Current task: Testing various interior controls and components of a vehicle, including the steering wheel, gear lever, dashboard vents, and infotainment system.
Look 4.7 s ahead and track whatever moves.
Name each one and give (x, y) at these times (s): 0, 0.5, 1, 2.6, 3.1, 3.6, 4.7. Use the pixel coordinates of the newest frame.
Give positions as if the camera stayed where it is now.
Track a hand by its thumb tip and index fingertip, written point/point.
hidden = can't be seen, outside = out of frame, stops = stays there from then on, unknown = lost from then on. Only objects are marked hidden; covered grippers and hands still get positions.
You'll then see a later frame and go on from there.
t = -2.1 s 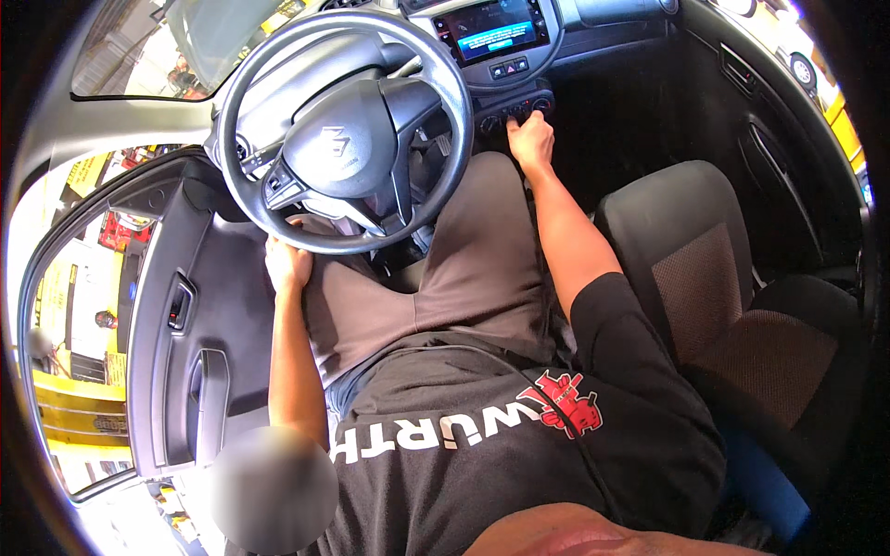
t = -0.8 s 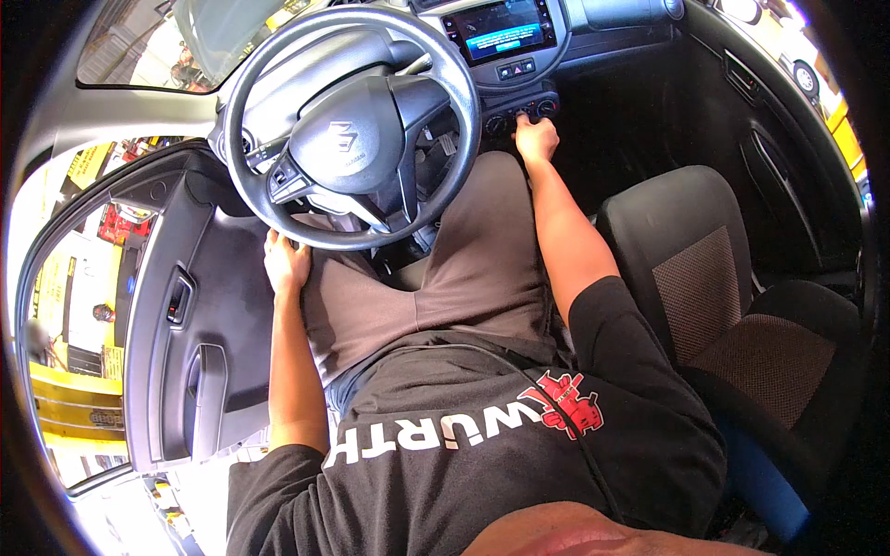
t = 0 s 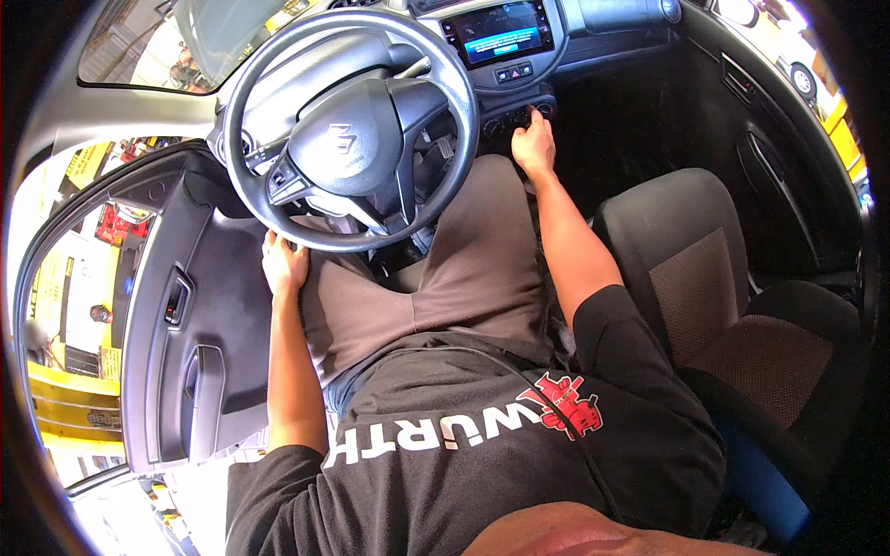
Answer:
left hand: (304, 236)/(291, 227) (304, 235)/(291, 226) (305, 235)/(292, 226) (302, 237)/(286, 227) (292, 194)/(301, 192) (294, 197)/(304, 207) (294, 196)/(303, 206)
right hand: (525, 128)/(535, 109) (521, 133)/(537, 110) (502, 148)/(521, 130) (476, 172)/(499, 147) stops

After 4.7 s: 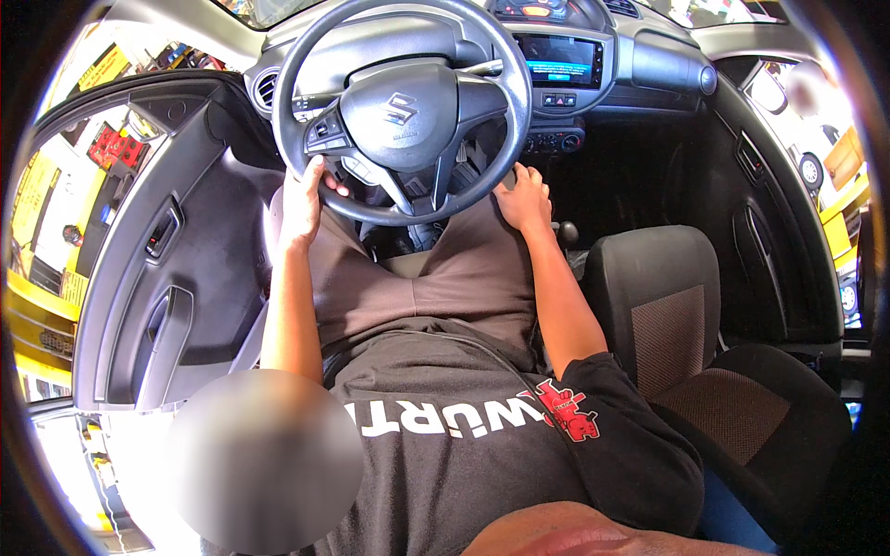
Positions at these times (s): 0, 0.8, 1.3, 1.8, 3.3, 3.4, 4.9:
left hand: (320, 155)/(324, 168) (319, 157)/(324, 167) (320, 156)/(323, 165) (319, 155)/(324, 167) (314, 159)/(316, 167) (316, 158)/(318, 166) (181, 273)/(174, 269)

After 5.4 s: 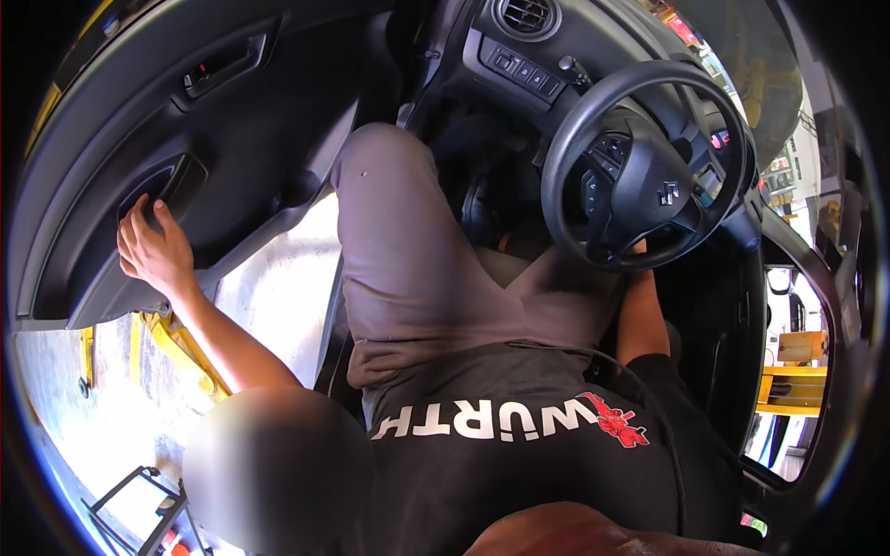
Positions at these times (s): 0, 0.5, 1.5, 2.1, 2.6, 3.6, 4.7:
black driver's door: (202, 122) (192, 130) (206, 99) (199, 100) (209, 94) (175, 121) (206, 114)
left hand: (156, 203)/(141, 197) (144, 213)/(133, 210) (141, 192)/(133, 189) (139, 193)/(131, 191) (141, 190)/(133, 189) (142, 193)/(134, 195) (158, 199)/(144, 192)
right hand: (564, 170)/(560, 170) (591, 211)/(589, 209) (633, 222)/(640, 227) (634, 218)/(638, 226) (630, 223)/(644, 225) (602, 214)/(603, 215) (599, 223)/(603, 219)

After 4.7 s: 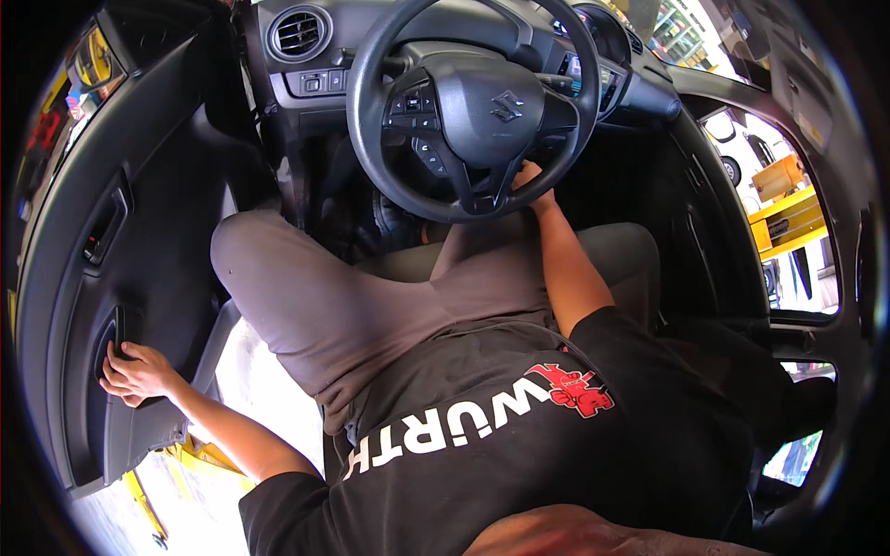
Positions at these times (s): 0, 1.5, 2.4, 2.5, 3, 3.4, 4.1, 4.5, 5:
black driver's door: (118, 261) (116, 271) (117, 269) (118, 266) (116, 260) (113, 267) (114, 278) stops
right hand: (507, 169)/(512, 163) (588, 139)/(581, 138) outside outside/(484, 0) outside outside outside outside outside

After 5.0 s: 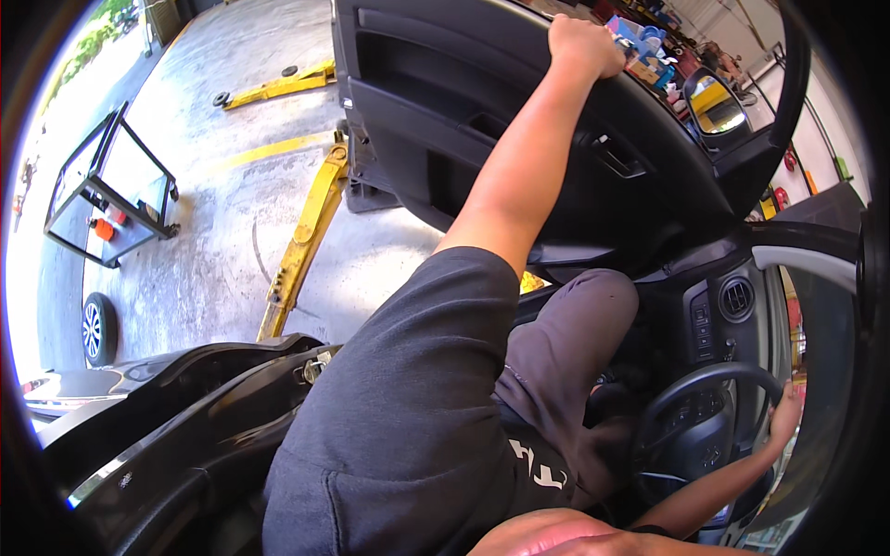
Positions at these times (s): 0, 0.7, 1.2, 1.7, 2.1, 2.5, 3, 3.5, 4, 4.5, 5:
black driver's door: (563, 146) (546, 144) (547, 137) (545, 138) (551, 147) (560, 146) (550, 140) (562, 140) (569, 149) stops
left hand: (618, 55)/(600, 45) (616, 62)/(608, 53) (613, 58)/(601, 52) (608, 62)/(602, 54) (608, 41)/(583, 39) (603, 44)/(582, 28) (594, 35)/(574, 18) (601, 39)/(580, 23) (601, 43)/(578, 31) stops
right hand: (792, 381)/(782, 399) (773, 323)/(773, 323) (766, 329)/(768, 333) (788, 376)/(792, 378) (783, 421)/(789, 400) (789, 387)/(777, 406) (791, 384)/(782, 403) (790, 380)/(779, 398) (788, 380)/(773, 402) stops

